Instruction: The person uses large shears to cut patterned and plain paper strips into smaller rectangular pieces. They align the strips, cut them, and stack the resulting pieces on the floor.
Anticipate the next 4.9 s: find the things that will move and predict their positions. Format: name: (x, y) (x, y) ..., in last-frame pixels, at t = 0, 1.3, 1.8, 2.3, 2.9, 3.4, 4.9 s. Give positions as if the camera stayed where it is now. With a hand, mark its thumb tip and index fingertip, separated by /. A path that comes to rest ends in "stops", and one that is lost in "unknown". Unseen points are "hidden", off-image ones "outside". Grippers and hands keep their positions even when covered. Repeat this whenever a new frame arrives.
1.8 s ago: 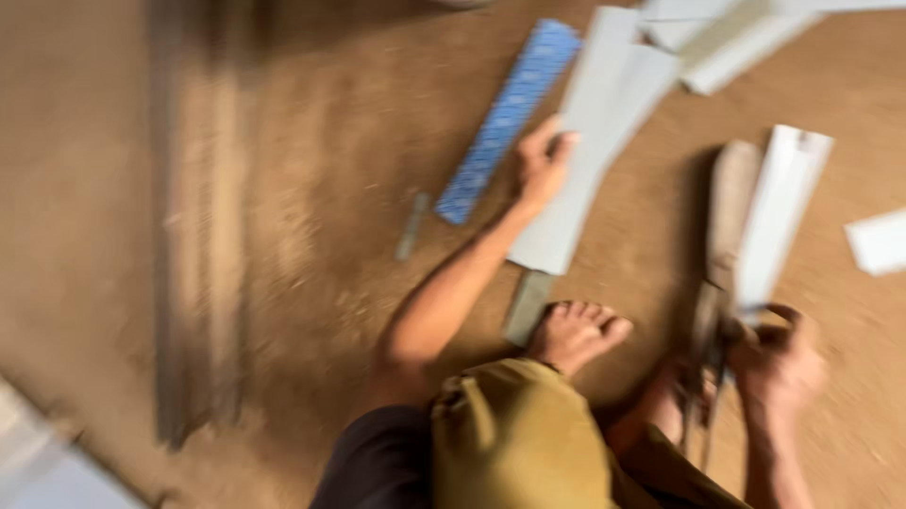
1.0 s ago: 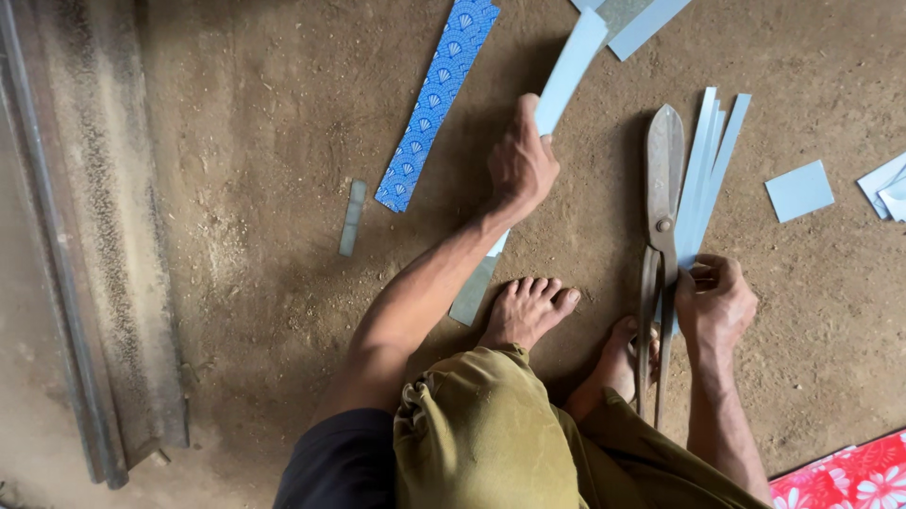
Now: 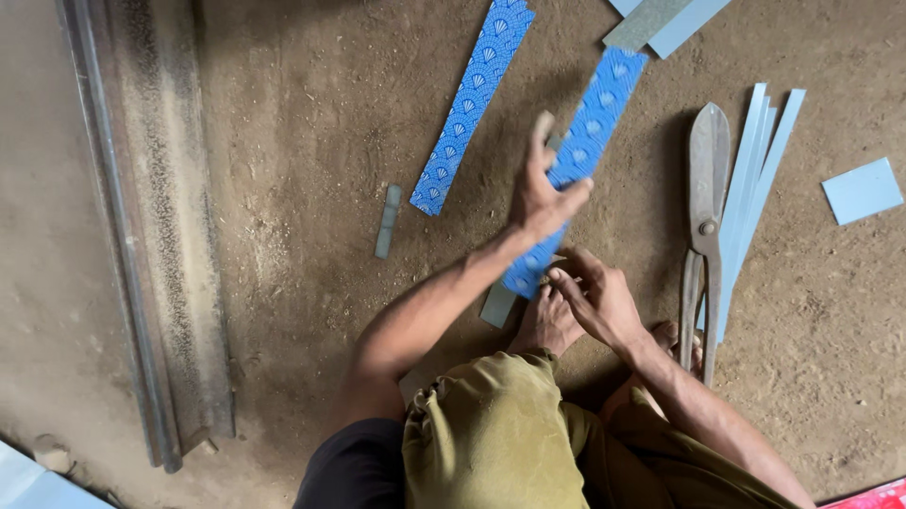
blue patterned strip stack: (580, 163) (771, 175) (749, 267) (830, 195) (689, 174) (462, 89) (466, 90)
large metal shears: (705, 243) (705, 243) (705, 243) (705, 243) (705, 243) (705, 240) outside
bundle of thin pale blue strips: (746, 198) (746, 198) (746, 198) (746, 198) (746, 198) (746, 198) (779, 208)
short grey-green template strip: (646, 21) (646, 21) (646, 21) (646, 21) (646, 21) (646, 21) outside
long pale blue strip: (689, 23) (689, 23) (689, 23) (689, 23) (689, 23) (689, 23) outside
left hand: (581, 178)/(546, 117) (651, 263)/(667, 191) (679, 268)/(684, 224) (703, 290)/(714, 251) (631, 251)/(629, 220) (463, 149)/(426, 92) outside
right hand: (559, 276)/(561, 252) (696, 292)/(752, 161) (671, 271)/(710, 245) (712, 230)/(750, 215) (728, 244)/(756, 207) (680, 404)/(727, 390) (756, 288)/(764, 246)

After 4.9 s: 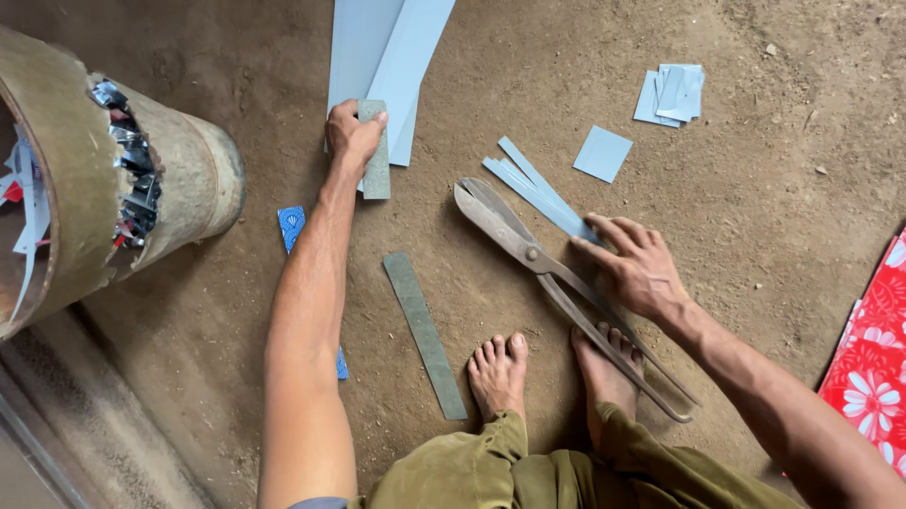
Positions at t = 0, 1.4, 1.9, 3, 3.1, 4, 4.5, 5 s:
large metal shears: (545, 266) (545, 266) (545, 266) (545, 266) (545, 266) (545, 266) (525, 278) (559, 324)
bundle of thin pale blue strips: (563, 212) (595, 268) stops
short grey-green template strip: (374, 148) (520, 240) (501, 216) (506, 312) (505, 312) (505, 312) (450, 268) (452, 240)
large pale blue sheet: (361, 49) (699, 172) (701, 233) (584, 245) (584, 245) (580, 243) (508, 188) (498, 173)
long pale blue strip: (409, 64) (542, 127) (579, 161) stops
left hand: (387, 114)/(377, 113) (522, 200)/(522, 192) (460, 205)/(466, 206) (465, 342)/(449, 330) (465, 342)/(447, 330) (478, 317)/(464, 297) (433, 278)/(415, 257) (436, 251)/(416, 233)
right hand: (601, 272)/(578, 243) (717, 224)/(713, 221) (658, 319)/(653, 306) (534, 333)/(522, 302) (534, 332)/(522, 302) (543, 332)/(528, 302) (646, 416)/(669, 390) (570, 337)/(590, 346)

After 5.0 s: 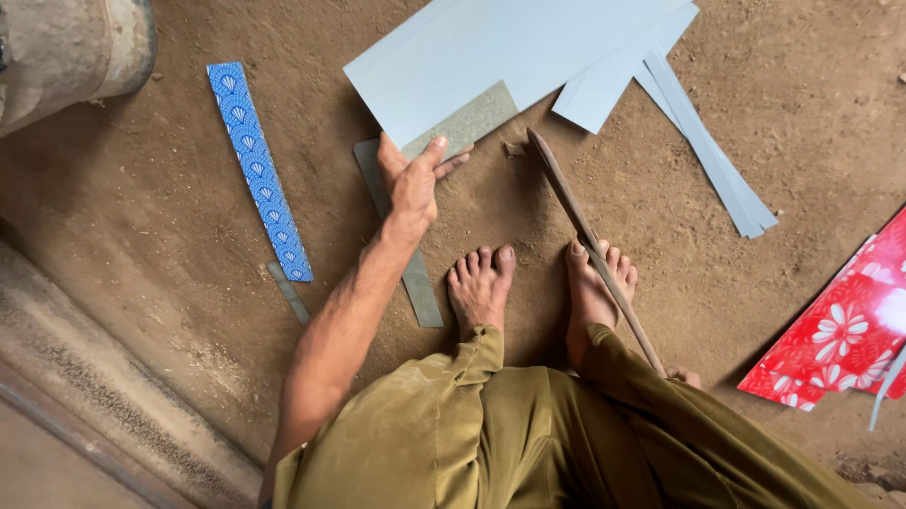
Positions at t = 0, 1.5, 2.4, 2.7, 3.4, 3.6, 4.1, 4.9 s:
large metal shears: (586, 238) (583, 238) (576, 287) stops
short grey-green template strip: (460, 126) (423, 109) (520, 183) (517, 182) (511, 185) (510, 186) (510, 186) (480, 185)
large pale blue sheet: (517, 42) (450, 31) (605, 151) stops
left hand: (441, 139)/(416, 114) (405, 127)/(374, 99) (514, 249)/(439, 198) (512, 251)/(468, 200) (513, 250)/(471, 204) (513, 251)/(464, 203) (511, 250)/(465, 204) (445, 204)/(431, 177)
right hand: (575, 247)/(591, 257) (645, 380)/(651, 367) (541, 216)/(544, 209) (535, 216)/(543, 213) (528, 218)/(540, 218) (528, 219)/(541, 218) (527, 220)/(540, 217) (496, 252)/(510, 235)

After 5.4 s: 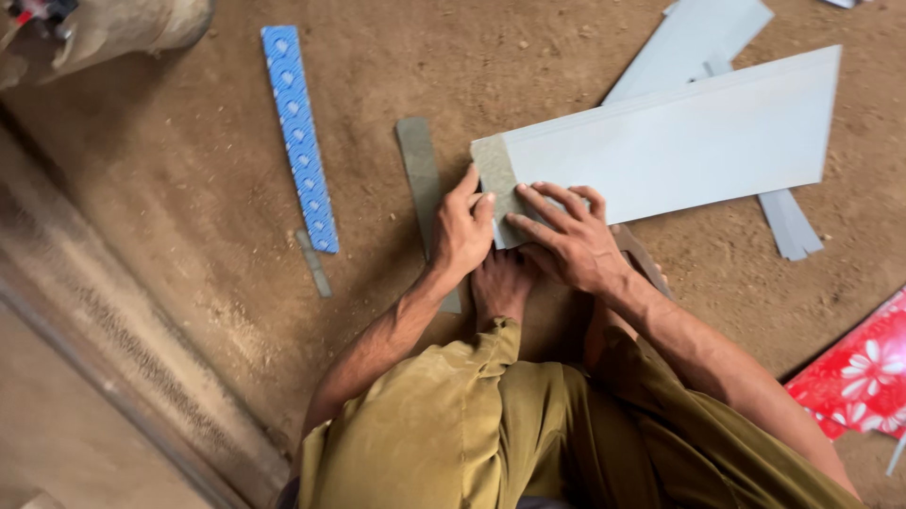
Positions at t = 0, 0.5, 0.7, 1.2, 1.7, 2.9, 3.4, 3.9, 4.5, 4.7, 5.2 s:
large metal shears: (638, 259) (638, 259) (638, 259) (638, 259) (610, 240) (622, 222) (613, 220) (593, 209) (617, 210) stops
short grey-green template strip: (500, 189) (499, 192) (501, 193) (501, 193) (497, 177) (561, 95) (552, 100) (546, 138) (444, 140) (453, 133) (446, 158)
large pale blue sheet: (658, 146) (664, 138) (667, 137) (665, 136) (667, 118) (691, 63) (669, 71) (666, 95) (677, 88) (723, 66) (675, 103)
left hand: (490, 197)/(472, 161) (491, 202)/(464, 159) (493, 196)/(468, 158) (494, 191)/(471, 153) (489, 181)/(462, 130) (553, 103)/(522, 36) (544, 102)/(512, 42) (540, 139)/(502, 86) (448, 149)/(424, 103) (469, 152)/(431, 106) (442, 157)/(436, 148)
right hand: (527, 250)/(513, 212) (521, 252)/(507, 219) (522, 254)/(507, 216) (519, 257)/(506, 220) (597, 287)/(615, 249) (605, 287)/(634, 273) (591, 270)/(623, 255) (644, 355)/(650, 345) (648, 248)/(664, 193) (610, 149)/(586, 49) (533, 170)/(529, 112)

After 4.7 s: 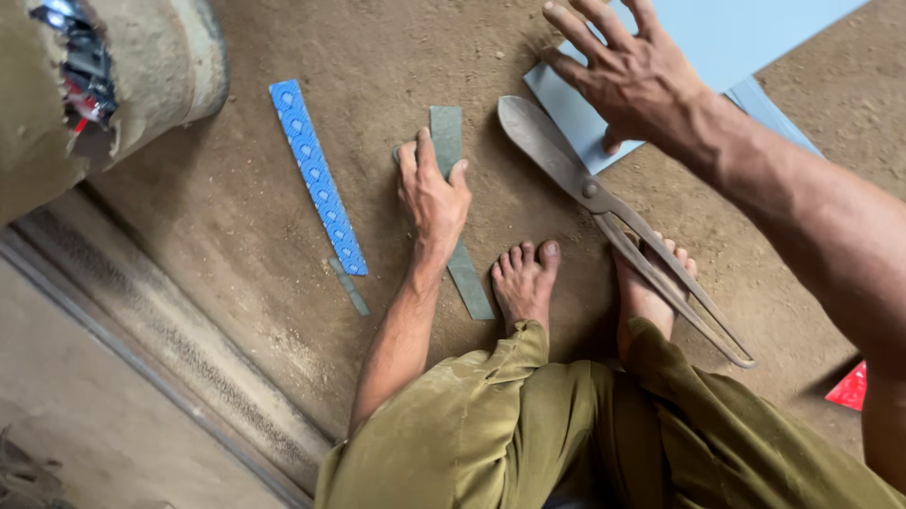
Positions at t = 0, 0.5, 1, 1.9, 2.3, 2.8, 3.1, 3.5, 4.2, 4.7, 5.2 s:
large metal shears: (603, 204) (603, 204) (603, 204) (601, 203) (616, 225) (615, 209) (612, 209) (604, 210) (592, 203) stops
short grey-green template strip: (447, 153) (443, 178) (513, 192) (475, 144) (495, 75) (516, 95) (515, 97) (513, 99) (477, 152) (442, 162) (410, 165)
large pale blue sheet: (715, 35) (656, 90) (645, 104) (598, 73) (586, 48) (614, 54) (614, 56) (604, 55) (658, 76) (704, 53) (704, 57)
left hand: (466, 167)/(422, 131) (438, 178)/(432, 170) (501, 193)/(467, 160) (467, 150)/(430, 103) (478, 71)/(436, 19) (505, 100)/(463, 50) (505, 101)/(462, 51) (505, 104)/(463, 60) (471, 155)/(441, 110) (458, 172)/(420, 140) (405, 169)/(398, 161)
right hand: (608, 141)/(564, 47) (523, 179)/(508, 125) (555, 248)/(512, 197) (671, 304)/(706, 257) (713, 355)/(739, 351) (621, 236)/(648, 241) (659, 310)/(683, 311) (618, 246)/(647, 245) (680, 336)/(699, 333) (590, 157)/(541, 57) (601, 112)/(565, 82)

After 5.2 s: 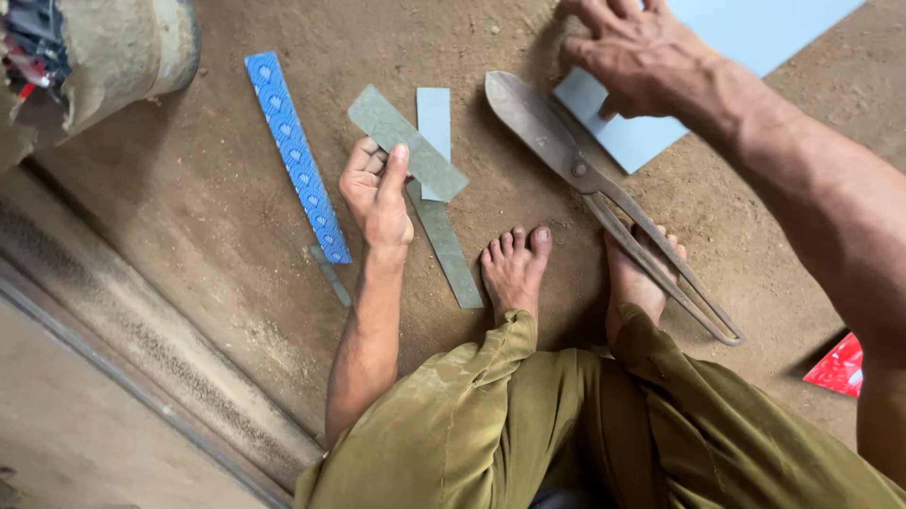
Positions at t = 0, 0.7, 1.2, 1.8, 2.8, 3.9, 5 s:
large metal shears: (595, 184) (595, 184) (595, 184) (595, 184) (601, 206) (587, 199) (583, 188)
short grey-green template strip: (408, 143) (510, 184) (505, 191) (508, 184) (495, 57) (509, 110) (422, 142)
large pale blue sheet: (715, 35) (656, 91) (629, 109) (628, 104) (581, 34) (612, 57) (686, 35)
left hand: (401, 147)/(395, 138) (504, 190)/(471, 158) (497, 193)/(463, 156) (499, 189)/(464, 151) (478, 48)/outside (501, 114)/(456, 71) (439, 160)/(397, 122)
right hand: (608, 91)/(572, 58) (563, 258)/(538, 157) (558, 242)/(520, 196) (549, 237)/(516, 201) (668, 310)/(688, 303) (674, 349)/(680, 331) (600, 108)/(546, 38)

